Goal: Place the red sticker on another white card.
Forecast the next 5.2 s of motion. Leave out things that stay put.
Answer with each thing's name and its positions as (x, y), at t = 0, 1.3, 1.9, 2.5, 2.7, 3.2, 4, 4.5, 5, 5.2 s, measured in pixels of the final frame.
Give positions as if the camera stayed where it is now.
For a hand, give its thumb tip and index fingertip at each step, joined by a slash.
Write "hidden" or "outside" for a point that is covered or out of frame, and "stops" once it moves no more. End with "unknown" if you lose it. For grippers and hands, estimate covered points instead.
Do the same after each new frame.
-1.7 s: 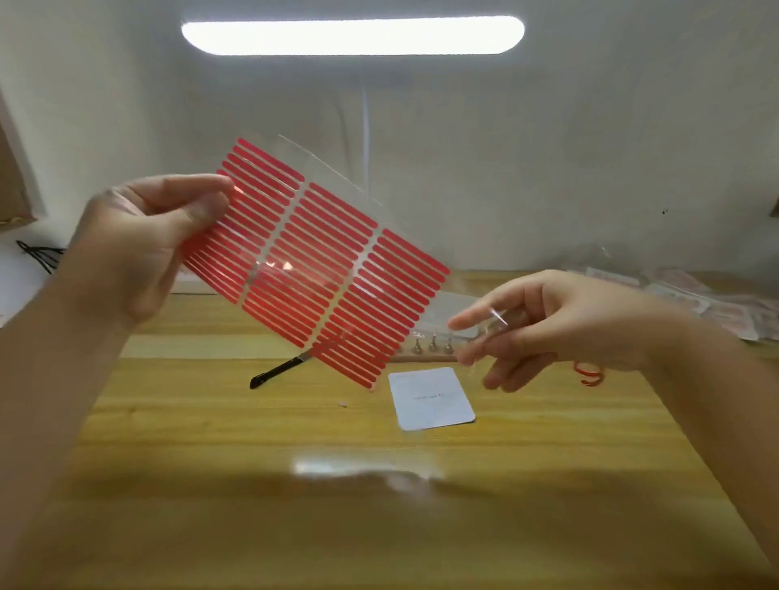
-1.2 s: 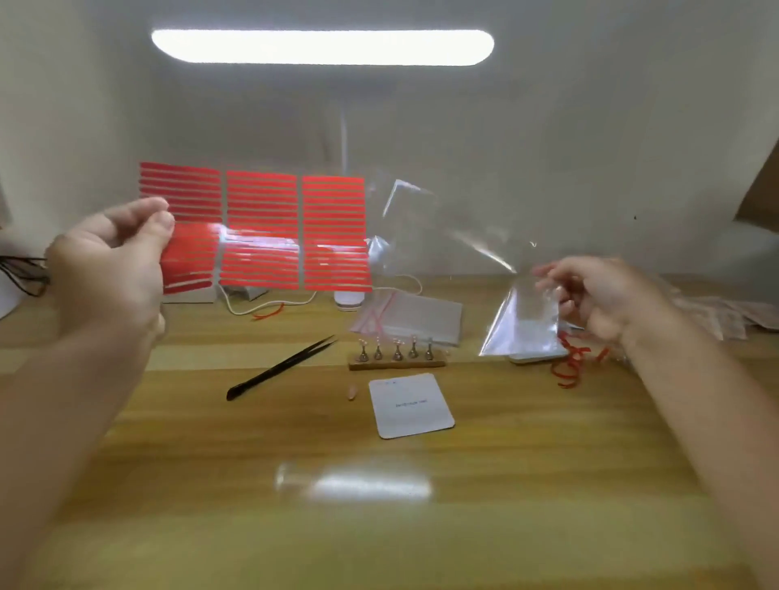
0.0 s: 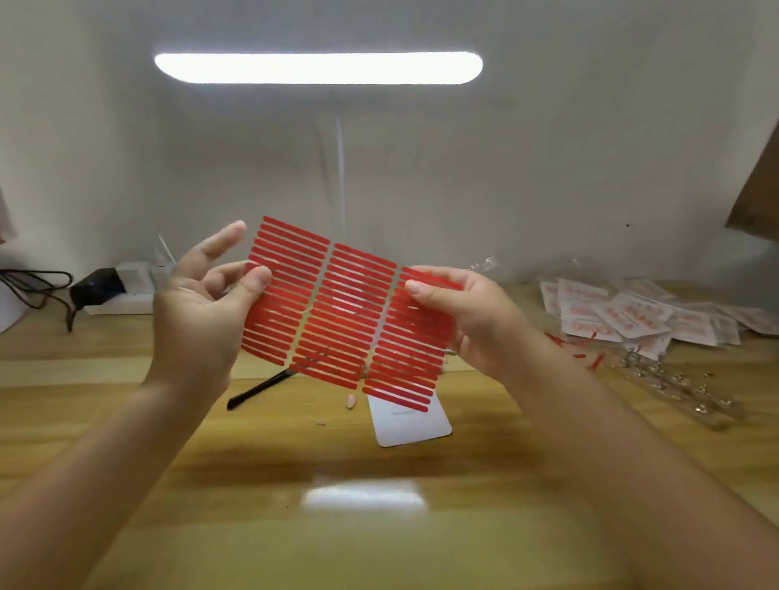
sheet of red sticker strips: (344, 314) (317, 405) (317, 415) (221, 395) (168, 412) (135, 422) stops
red sticker strip: hidden (361, 303) (370, 313) (397, 280) (392, 291) (375, 319) hidden hidden hidden hidden
white Handmade Nail card: (410, 420) (410, 420) (410, 420) (410, 420) (410, 420) (410, 420) (405, 413) (404, 408) (369, 347) (359, 336)
left hand: (259, 267)/(240, 226) (367, 331)/(365, 316) (369, 344)/(374, 323) (260, 318)/(284, 311) (226, 337)/(257, 336) (342, 311)/(352, 286) (363, 356)/(362, 337) (373, 371)/(374, 353) (340, 306)/(333, 285) (335, 285)/(321, 264)
right hand: (406, 288)/(398, 282) (356, 314)/(354, 320) (367, 317)/(369, 332) (414, 288)/(409, 299) (407, 294)/(402, 306) (387, 315)/(383, 326) (401, 445)/(419, 397) (404, 447)/(405, 365) (403, 334)/(386, 327) (413, 312)/(384, 319)

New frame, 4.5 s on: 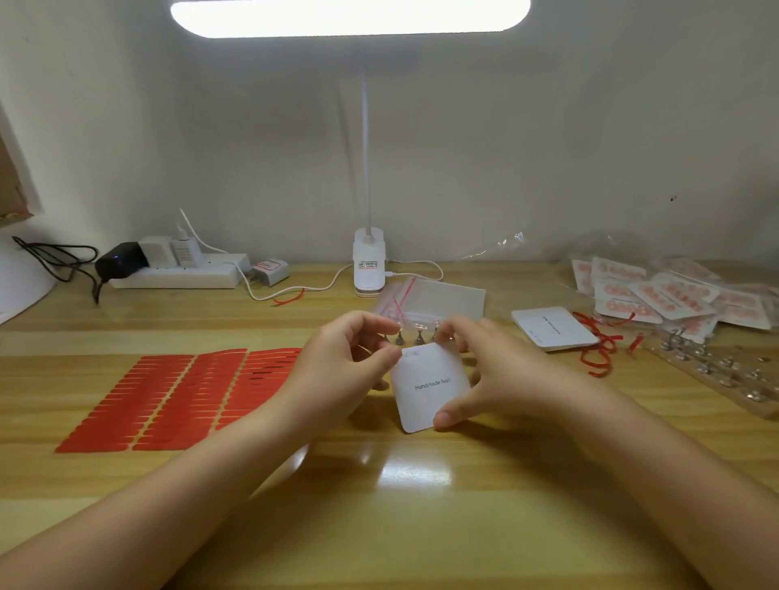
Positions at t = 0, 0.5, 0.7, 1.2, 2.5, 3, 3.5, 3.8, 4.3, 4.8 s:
red sticker strip: hidden hidden hidden (320, 277) hidden (399, 317) (404, 299) (377, 266) (379, 274) (369, 254)
white Handmade Nail card: (431, 386) (402, 317) (394, 303) (396, 317) (383, 370) (387, 359) (381, 337) (376, 330) (375, 323) (377, 314)
left hand: (398, 348)/(400, 329) (366, 277)/(359, 254) (363, 253)/(348, 230) (366, 250)/(338, 234) (414, 307)/(378, 308) (416, 327)/(392, 277) (403, 289)/(390, 239) (373, 259)/(356, 222) (377, 264)/(346, 232) (365, 251)/(329, 221)
right hand: (429, 425)/(430, 342) (435, 306)/(415, 300) (448, 283)/(415, 290) (431, 284)/(418, 278) (417, 315)/(393, 330) (414, 317)/(411, 318) (409, 308)/(404, 301) (409, 308)/(421, 263) (420, 299)/(401, 282) (431, 291)/(399, 282)

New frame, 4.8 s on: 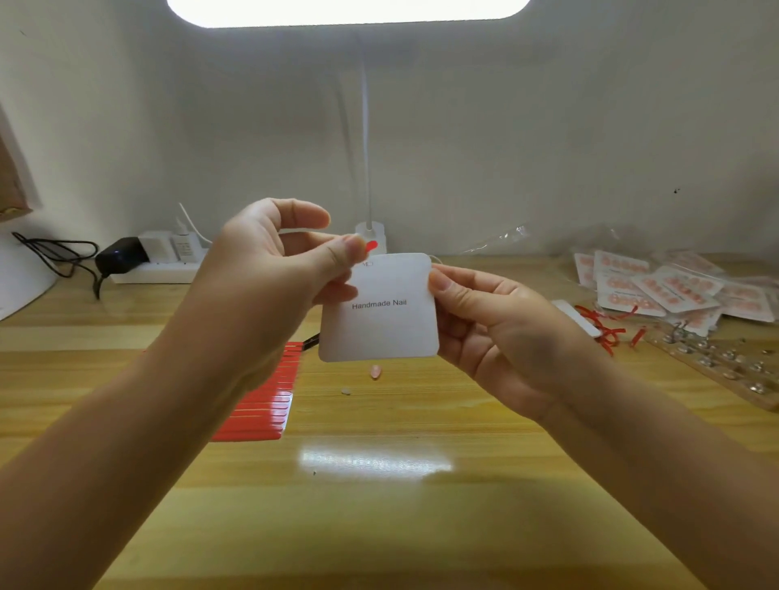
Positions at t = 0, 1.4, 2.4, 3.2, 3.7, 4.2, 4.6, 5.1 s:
red sticker strip: (370, 246) hidden (414, 263) (409, 264) (401, 278) (408, 265) (403, 266) (400, 271)
white Handmade Nail card: (379, 307) (390, 323) (411, 292) (405, 289) (399, 301) (403, 292) (401, 292) (399, 298)
left hand: (367, 242)/(330, 212) (408, 282)/(361, 253) (409, 276)/(355, 220) (375, 266)/(328, 230) (370, 274)/(333, 223) (368, 263)/(322, 210) (377, 267)/(329, 219) (378, 272)/(329, 224)
right hand: (433, 283)/(401, 274) (408, 299)/(411, 283) (446, 265)/(449, 254) (444, 264)/(448, 250) (426, 279)/(427, 264) (446, 267)/(447, 256) (442, 266)/(437, 253) (446, 275)/(428, 258)

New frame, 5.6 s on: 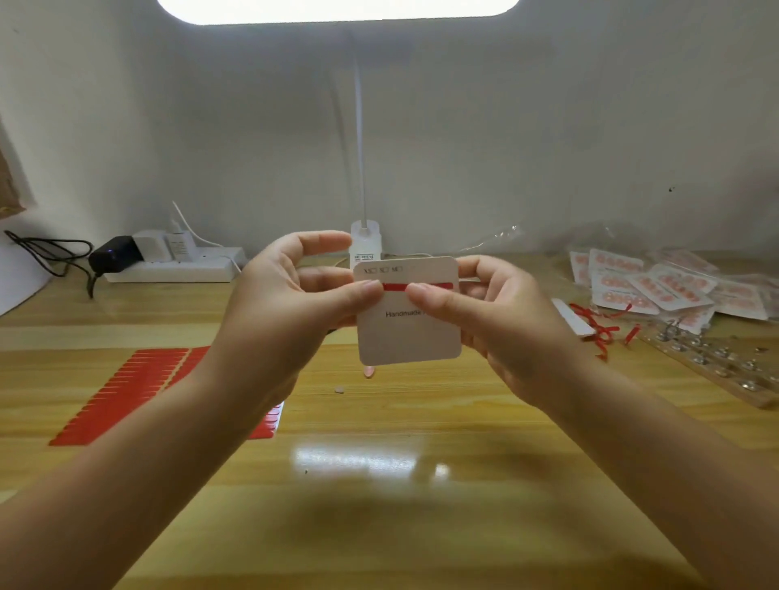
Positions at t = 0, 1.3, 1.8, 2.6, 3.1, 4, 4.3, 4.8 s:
red sticker strip: (408, 286) (409, 318) (402, 323) (401, 313) (376, 336) (361, 346) (363, 347) (377, 340)
white Handmade Nail card: (407, 313) (413, 338) (397, 343) (398, 333) (382, 360) (381, 368) (380, 370) (384, 363)
left hand: (376, 287)/(354, 238) (370, 313)/(363, 289) (371, 319)/(356, 289) (357, 316)/(343, 279) (383, 335)/(375, 280) (395, 340)/(378, 282) (394, 342)/(382, 287) (398, 339)/(392, 299)
right hand: (417, 297)/(423, 277) (439, 301)/(406, 330) (412, 327)/(398, 336) (411, 340)/(404, 326) (398, 344)/(396, 355) (396, 350)/(383, 350) (395, 350)/(383, 353) (404, 339)/(387, 345)

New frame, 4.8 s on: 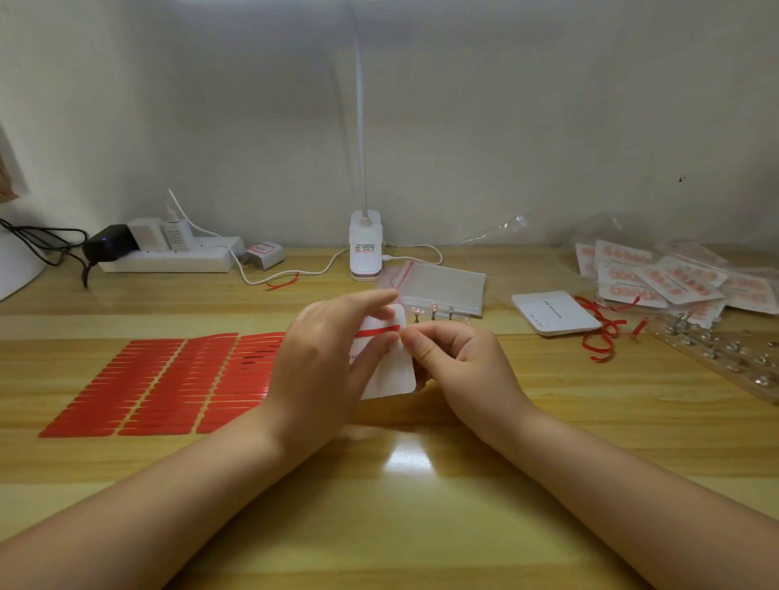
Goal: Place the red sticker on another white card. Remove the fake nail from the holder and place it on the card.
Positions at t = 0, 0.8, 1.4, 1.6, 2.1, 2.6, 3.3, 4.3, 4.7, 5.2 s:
red sticker strip: (376, 331) hidden hidden (365, 343) (366, 340) (365, 339) (365, 337) (271, 316) stops
white Handmade Nail card: (383, 355) (382, 378) (388, 369) (389, 368) (388, 366) (372, 376) (377, 364) (411, 334) (433, 324) (430, 328)
left hand: (399, 330)/(392, 289) (390, 336)/(404, 304) (391, 333)/(396, 299) (394, 333)/(392, 298) (398, 333)/(393, 290) (389, 340)/(391, 288) (396, 336)/(383, 293) (266, 289)/(273, 281) (350, 342)/(358, 325) (370, 359)/(393, 348)
right hand: (405, 330)/(387, 336) (402, 338)/(383, 349) (412, 330)/(392, 341) (411, 330)/(393, 342) (410, 330)/(391, 337) (399, 340)/(385, 352) (407, 331)/(391, 339) (443, 317)/(434, 333) (467, 310)/(457, 322) (463, 311)/(452, 320)

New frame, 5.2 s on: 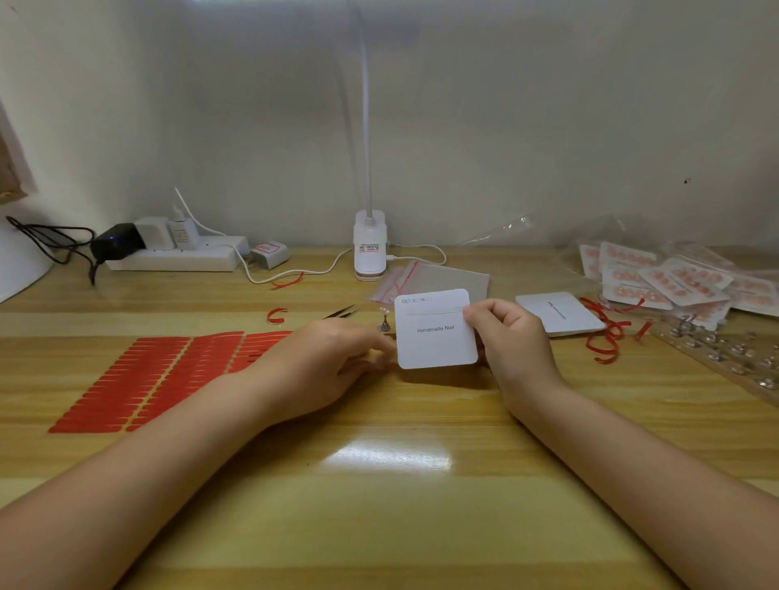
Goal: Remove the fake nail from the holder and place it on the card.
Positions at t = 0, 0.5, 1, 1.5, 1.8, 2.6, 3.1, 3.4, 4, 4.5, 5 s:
white Handmade Nail card: (435, 328) (431, 324) (429, 282) (411, 268) (405, 292) (415, 291) (415, 292) (419, 292) (416, 298) (419, 301) (412, 306)
pink fake nail: (379, 361) (368, 314) (355, 255) (363, 234) (376, 253) (378, 257) (380, 256) (387, 263) (384, 272) (389, 275) (376, 264)
left hand: (375, 359)/(397, 348) (372, 352)/(387, 336) (357, 269)/(356, 237) (369, 244)/(362, 217) (377, 261)/(367, 222) (378, 266)/(366, 221) (371, 262)/(370, 225) (383, 271)/(380, 241) (384, 279)/(385, 263) (393, 286)/(378, 246) (365, 262)/(369, 259)
right hand: (467, 311)/(456, 321) (464, 307)/(453, 312) (471, 263)/(456, 272) (462, 243)/(442, 256) (418, 286)/(405, 271) (421, 278)/(409, 267) (422, 278)/(407, 270) (425, 277)/(411, 271) (420, 287)/(411, 275) (425, 287)/(411, 277) (416, 291)/(405, 283)

